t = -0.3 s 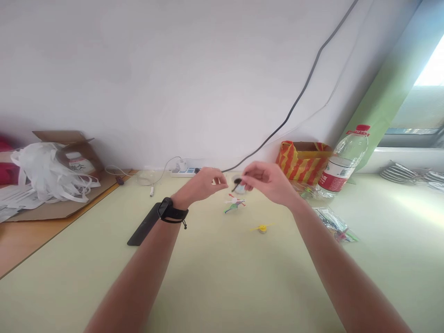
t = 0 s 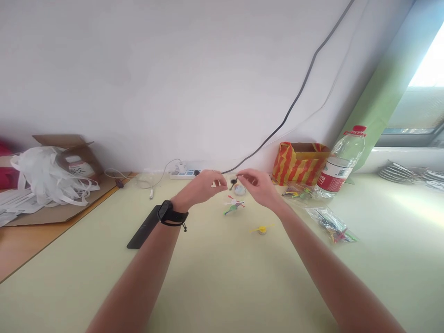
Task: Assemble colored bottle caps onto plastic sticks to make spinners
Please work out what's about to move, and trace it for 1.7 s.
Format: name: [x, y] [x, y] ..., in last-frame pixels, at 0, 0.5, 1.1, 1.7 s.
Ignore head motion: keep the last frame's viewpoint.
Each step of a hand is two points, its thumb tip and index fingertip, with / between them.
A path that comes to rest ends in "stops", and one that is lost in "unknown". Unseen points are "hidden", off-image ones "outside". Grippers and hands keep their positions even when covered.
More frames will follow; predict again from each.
black cap spinner: [234, 182] [230, 195] [232, 195] [242, 187]
yellow cap spinner: [262, 230] [258, 232] [241, 173] [236, 191]
clear plastic bag of finished spinners: [231, 201] [227, 198] [229, 198] [238, 192]
left hand: [228, 187]/[226, 192] [227, 182]/[226, 188] [230, 183]/[229, 190] [225, 179]/[223, 183]
right hand: [239, 177]/[238, 175] [263, 241]/[252, 236] [247, 170]/[247, 170] [246, 179]/[243, 183]

